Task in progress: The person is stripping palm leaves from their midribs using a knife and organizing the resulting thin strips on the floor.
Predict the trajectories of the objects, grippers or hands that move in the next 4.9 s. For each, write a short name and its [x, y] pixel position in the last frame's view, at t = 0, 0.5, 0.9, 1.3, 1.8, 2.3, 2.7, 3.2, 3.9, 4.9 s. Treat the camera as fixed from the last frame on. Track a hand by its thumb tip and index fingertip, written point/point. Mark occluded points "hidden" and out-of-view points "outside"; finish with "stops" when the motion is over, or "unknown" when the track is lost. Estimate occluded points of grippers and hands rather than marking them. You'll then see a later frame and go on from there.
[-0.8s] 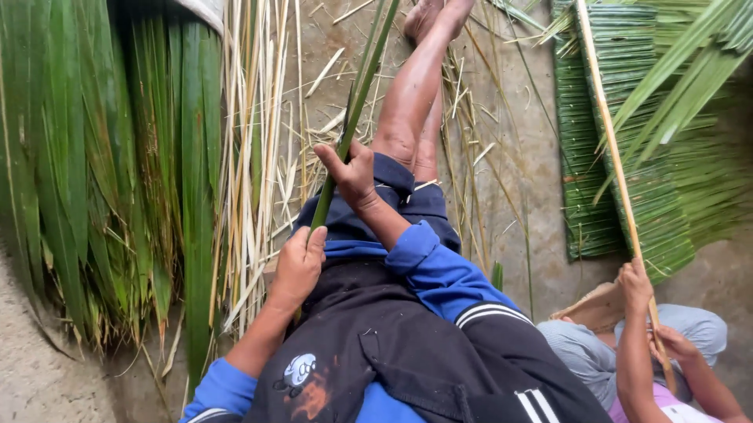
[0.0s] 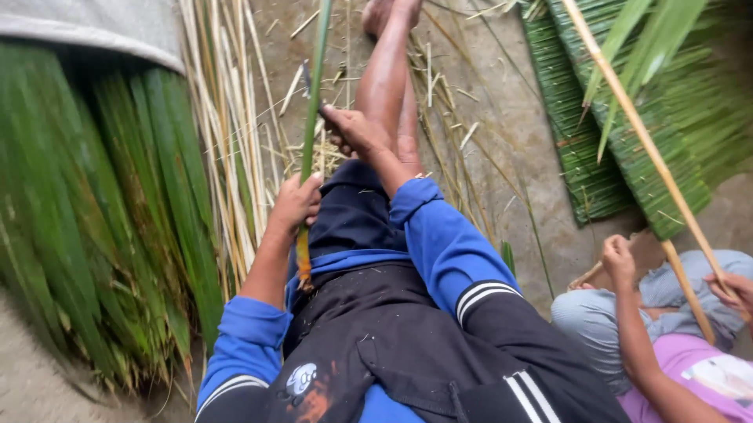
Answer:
long green palm leaf with midrib: [312, 123] [304, 138] [296, 145] [289, 139] [290, 140] [292, 142] [285, 140] [274, 139] [267, 125] [278, 100]
small knife: [315, 100] [314, 106] [301, 107] [297, 133] [296, 151] [298, 155] [290, 187] [278, 205] hidden [279, 220]
left hand: [315, 174]/[316, 186] [307, 224]/[310, 221] [304, 236]/[300, 223] [289, 228]/[288, 220] [271, 218]/[286, 226] [272, 236]/[282, 236] [274, 240]/[268, 233] [242, 224]/[232, 222] [279, 205]/[259, 195] [271, 157]/[279, 167]
right hand: [329, 107]/[328, 124] [322, 106]/[322, 120] [307, 121]/[322, 126] [306, 144]/[325, 156] [301, 162]/[320, 169] [303, 167]/[307, 162] [295, 198]/[304, 201] [283, 211]/[291, 216] [291, 218]/[296, 212] [281, 227]/[279, 221]

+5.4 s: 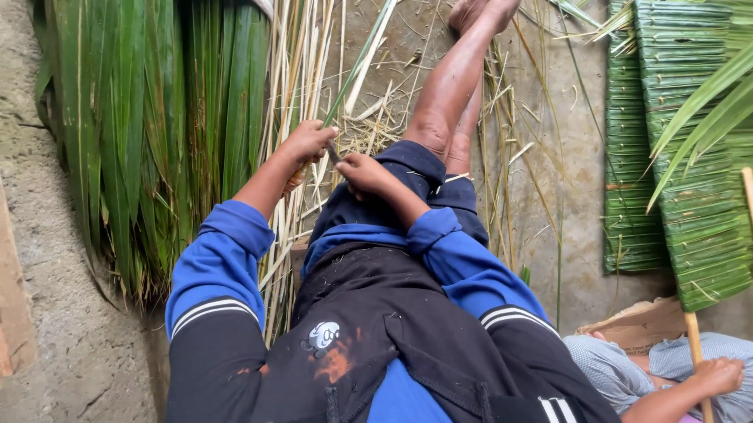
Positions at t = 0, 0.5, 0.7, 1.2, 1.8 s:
long green palm leaf with midrib: [354, 73] [339, 89] [341, 106] [338, 109] [319, 104]
small knife: [334, 156] [403, 103] [409, 82] [317, 164] [303, 192]
left hand: [331, 128]/[330, 133] [311, 168]/[307, 166] [307, 211]/[308, 215] [294, 229]/[292, 220] [283, 202]/[276, 194]
right hand: [338, 169]/[339, 171] [408, 96]/[406, 90] [418, 73]/[412, 68] [328, 160]/[326, 161] [311, 199]/[315, 203]

